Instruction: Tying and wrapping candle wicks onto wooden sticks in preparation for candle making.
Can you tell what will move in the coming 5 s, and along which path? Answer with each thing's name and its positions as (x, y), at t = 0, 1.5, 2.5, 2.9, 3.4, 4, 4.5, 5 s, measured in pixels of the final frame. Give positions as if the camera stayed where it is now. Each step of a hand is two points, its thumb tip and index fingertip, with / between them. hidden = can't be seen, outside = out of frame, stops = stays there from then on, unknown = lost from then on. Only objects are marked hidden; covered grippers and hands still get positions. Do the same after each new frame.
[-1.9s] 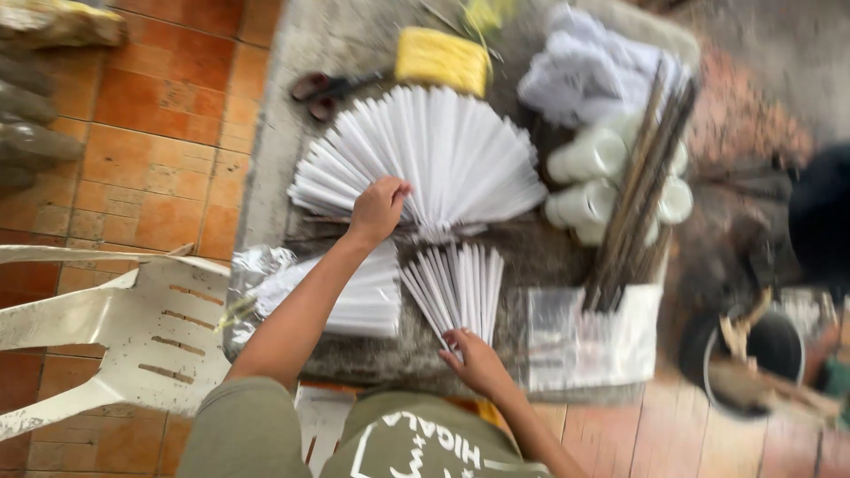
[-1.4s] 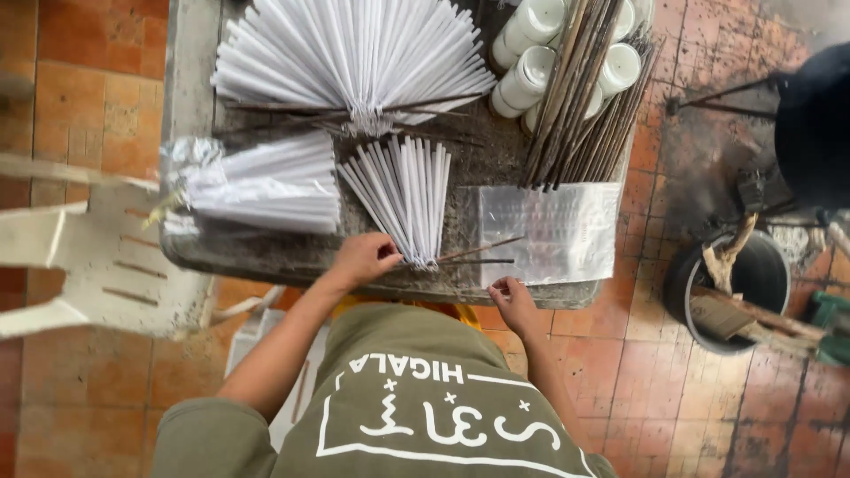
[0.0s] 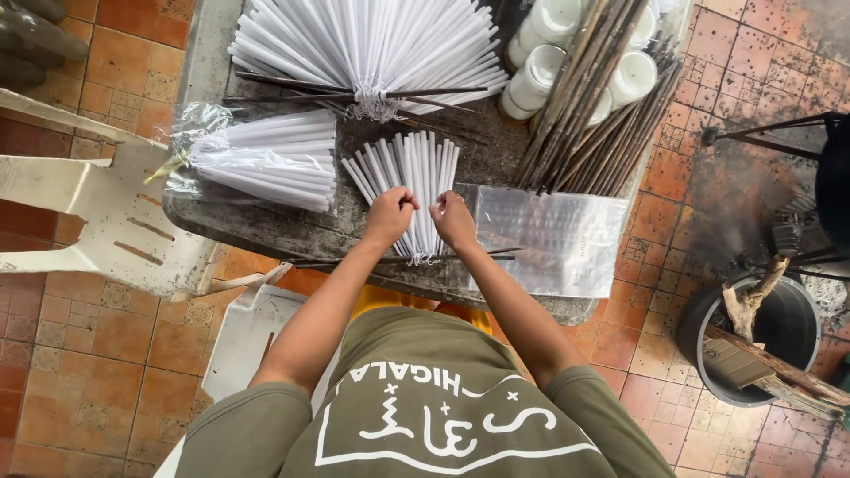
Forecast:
left hand: (409, 206)/(415, 210) (433, 183)/(432, 182) (429, 180)/(421, 179) (565, 258)/(569, 245) (621, 286)/(623, 275) (832, 212)/(839, 213) (764, 120)/(750, 121) outside/(781, 4)
right hand: (431, 212)/(440, 206) (420, 211)/(417, 215) (485, 242)/(484, 234) (583, 404)/(584, 399) (580, 470)/(573, 468) (718, 377)/(711, 375) (789, 270)/(780, 275) outside

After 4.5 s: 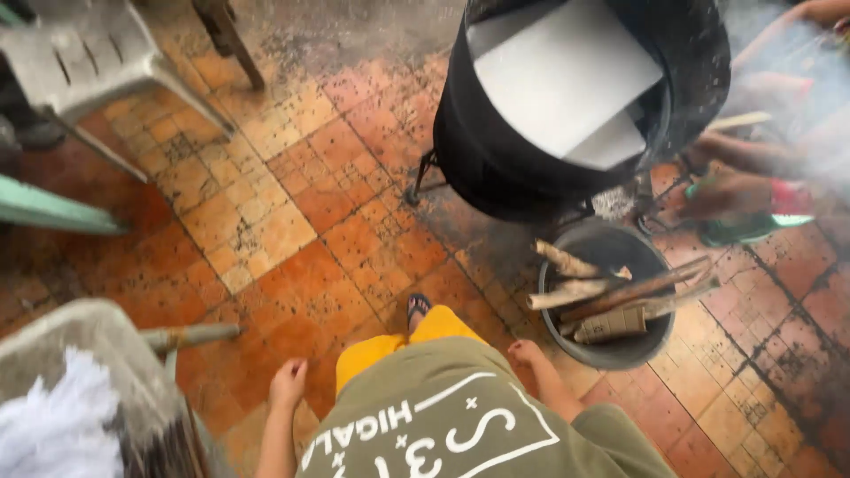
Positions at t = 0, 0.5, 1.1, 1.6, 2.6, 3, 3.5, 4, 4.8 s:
left hand: (308, 357)/(308, 356) (220, 260)/(231, 268) outside outside outside outside outside outside outside
right hand: (505, 343)/(508, 346) (411, 163)/(412, 166) (416, 136)/(417, 141) outside outside outside outside outside outside

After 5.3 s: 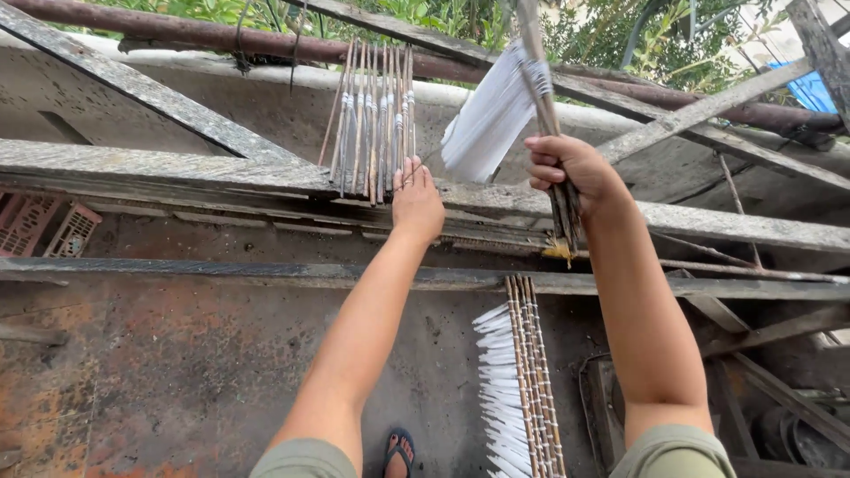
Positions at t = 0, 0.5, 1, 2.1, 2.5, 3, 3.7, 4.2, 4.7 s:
bunch of wooden sticks with white candles: (515, 100) (532, 240) outside hidden hidden hidden hidden hidden hidden
left hand: (428, 199)/(427, 174) (565, 291)/(565, 303) outside unknown
right hand: (524, 151)/(536, 148) (514, 342)/(519, 341) outside outside unknown

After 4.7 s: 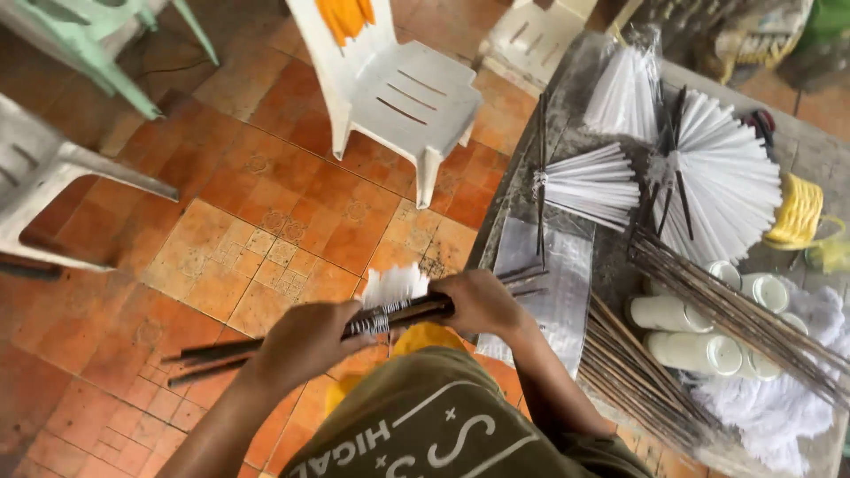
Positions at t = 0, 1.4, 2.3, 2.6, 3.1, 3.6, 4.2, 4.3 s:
bunch of wooden sticks with white candles: (388, 307) (572, 137) (659, 120) (698, 41) outside (670, 115) (585, 187) (597, 179)
single wooden stick with white candles: (586, 183) (586, 183) (567, 180) (576, 150) (598, 136) (598, 159) (679, 70) (674, 72)
left hand: (373, 342)/(353, 330) (569, 75)/(579, 68) (671, 70)/(670, 65) outside outside (678, 62)/(680, 51) (537, 145)/(555, 142) (544, 135)/(563, 136)
right hand: (430, 319)/(439, 306) (587, 188)/(611, 184) (533, 185)/(544, 188) (571, 164)/(575, 165) (619, 160)/(627, 160) (589, 178)/(613, 182) (677, 92)/(694, 84) (671, 93)/(684, 88)

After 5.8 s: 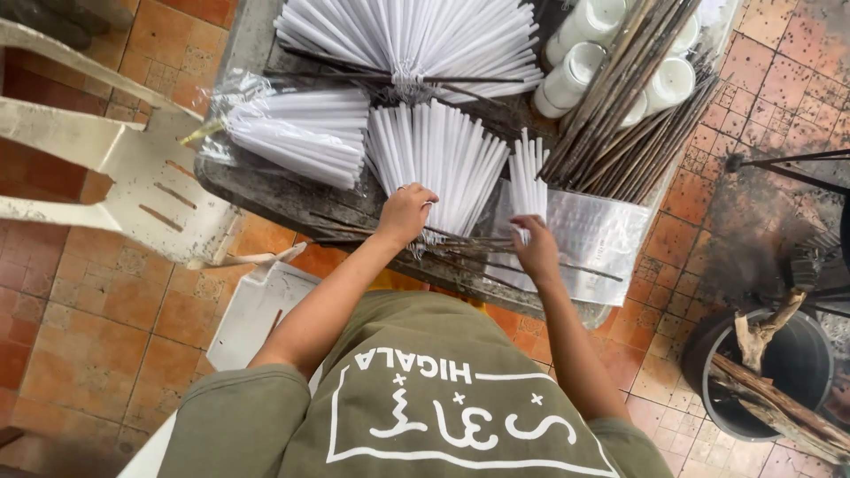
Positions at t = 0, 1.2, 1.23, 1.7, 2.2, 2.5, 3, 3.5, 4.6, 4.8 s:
left hand: (431, 204)/(437, 201) (423, 98)/(422, 102) (422, 95)/(421, 101) (420, 110)/(426, 95) (420, 108)/(427, 96) (417, 97)/(424, 96) (305, 43)/(312, 40) (353, 61)/(353, 44) (431, 98)/(440, 100) (432, 107)/(439, 102)
right hand: (514, 232)/(511, 217) (418, 133)/(428, 136) (417, 133)/(427, 136) (416, 131)/(426, 134) (413, 132)/(424, 134) (408, 133)/(421, 134) (432, 136)/(439, 132) (420, 131)/(428, 129) stops

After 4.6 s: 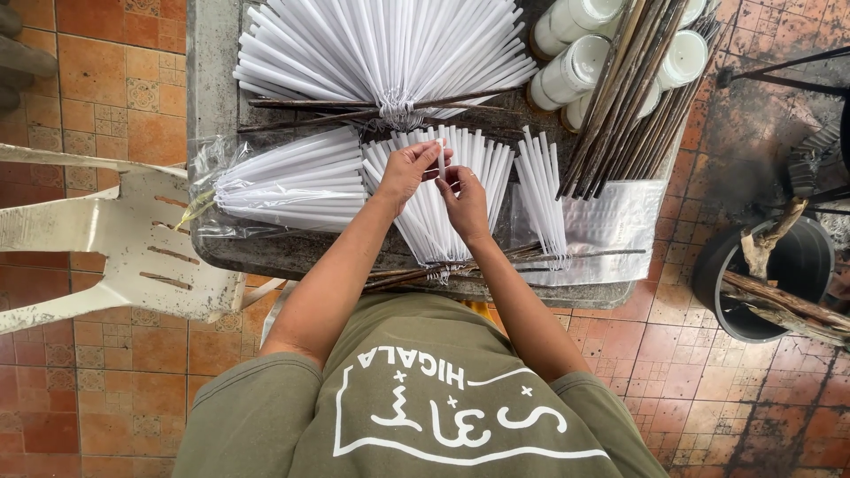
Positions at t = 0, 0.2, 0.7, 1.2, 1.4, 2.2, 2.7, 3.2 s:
left hand: (438, 145)/(446, 140) (441, 153)/(445, 142) (401, 123)/(410, 122) (34, 131)/(29, 112) (50, 118)/(46, 125) (345, 121)/(345, 127) (477, 187)/(480, 174) (474, 188)/(482, 182)
right hand: (437, 180)/(442, 178) (435, 181)/(441, 179) (431, 185)/(440, 182) (454, 168)/(457, 169) (451, 182)/(477, 165) (472, 207)/(480, 206) stops

